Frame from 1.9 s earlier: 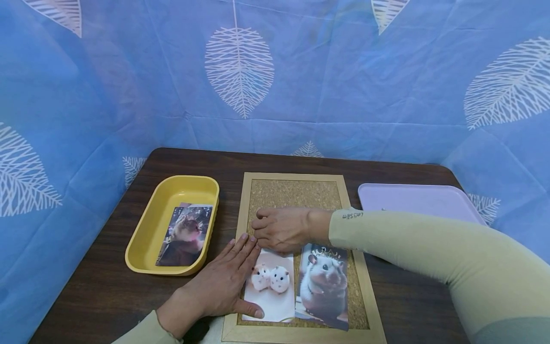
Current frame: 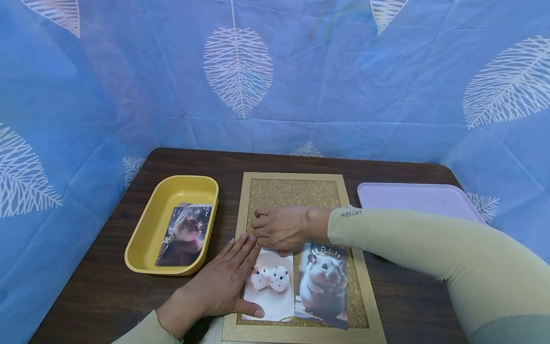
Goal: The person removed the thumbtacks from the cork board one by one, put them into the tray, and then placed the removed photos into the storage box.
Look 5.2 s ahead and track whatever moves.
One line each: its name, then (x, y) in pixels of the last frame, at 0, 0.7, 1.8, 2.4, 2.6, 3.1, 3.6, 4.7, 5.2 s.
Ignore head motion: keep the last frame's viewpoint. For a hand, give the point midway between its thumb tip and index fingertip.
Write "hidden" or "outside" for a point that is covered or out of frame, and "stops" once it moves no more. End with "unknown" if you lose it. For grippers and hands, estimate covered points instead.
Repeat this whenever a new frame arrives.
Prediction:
small metal thumbtack: hidden hidden hidden hidden hidden (334, 206) (381, 206) hidden hidden
right hand: (274, 247) (273, 245) (286, 223) (302, 213) (311, 209) (345, 203) (393, 204) (412, 212) (403, 208)

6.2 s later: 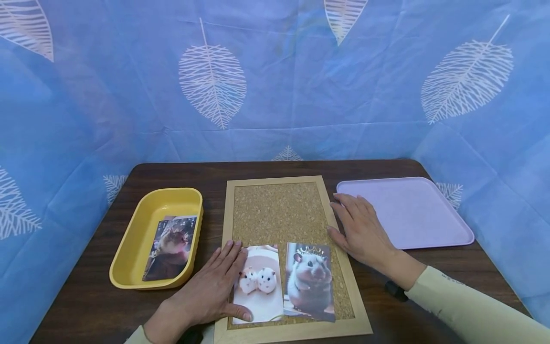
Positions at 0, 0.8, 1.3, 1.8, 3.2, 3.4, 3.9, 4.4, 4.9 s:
photo of two white hamsters: (258, 284) (258, 284) (258, 284) (258, 284) (258, 284) (258, 284) (258, 281) (258, 279) (256, 269)
right hand: (337, 215) (296, 274) (285, 282) stops

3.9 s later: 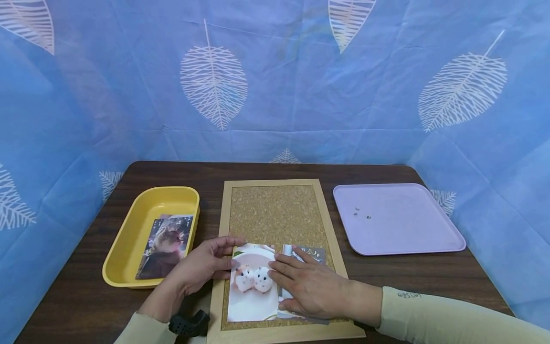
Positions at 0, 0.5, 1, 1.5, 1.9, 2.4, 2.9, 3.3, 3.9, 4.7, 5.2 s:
photo of two white hamsters: (253, 282) (253, 280) (252, 270) (250, 260) (241, 257) (208, 240) (164, 230) (156, 233) (156, 236) (164, 242) (162, 244)
left hand: (248, 252) (249, 257) (247, 247) (242, 240) (235, 233) (203, 215) (162, 206) (156, 211) (157, 215) (167, 221) (165, 223)

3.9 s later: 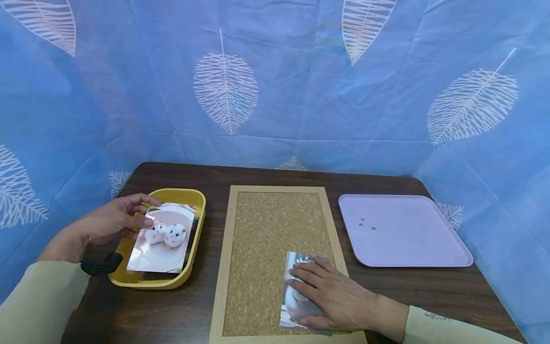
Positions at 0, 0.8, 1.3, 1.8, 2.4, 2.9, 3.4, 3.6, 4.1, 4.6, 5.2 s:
photo of two white hamsters: (162, 237) (170, 244) (168, 246) (169, 246) stops
left hand: (165, 216) (173, 222) (172, 224) (170, 227) (162, 231) (165, 229) (222, 234) (253, 243) (297, 272) (301, 280) (300, 283)

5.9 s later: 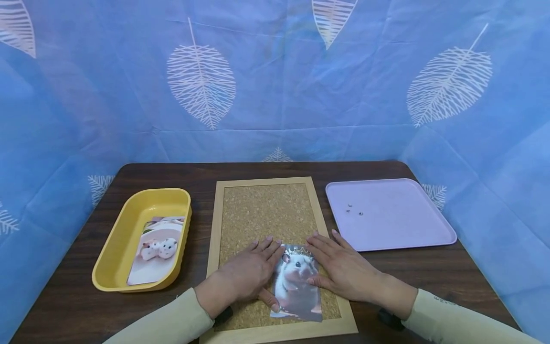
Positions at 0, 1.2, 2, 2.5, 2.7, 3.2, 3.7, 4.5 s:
right hand: (312, 263) (309, 245) (299, 246) stops

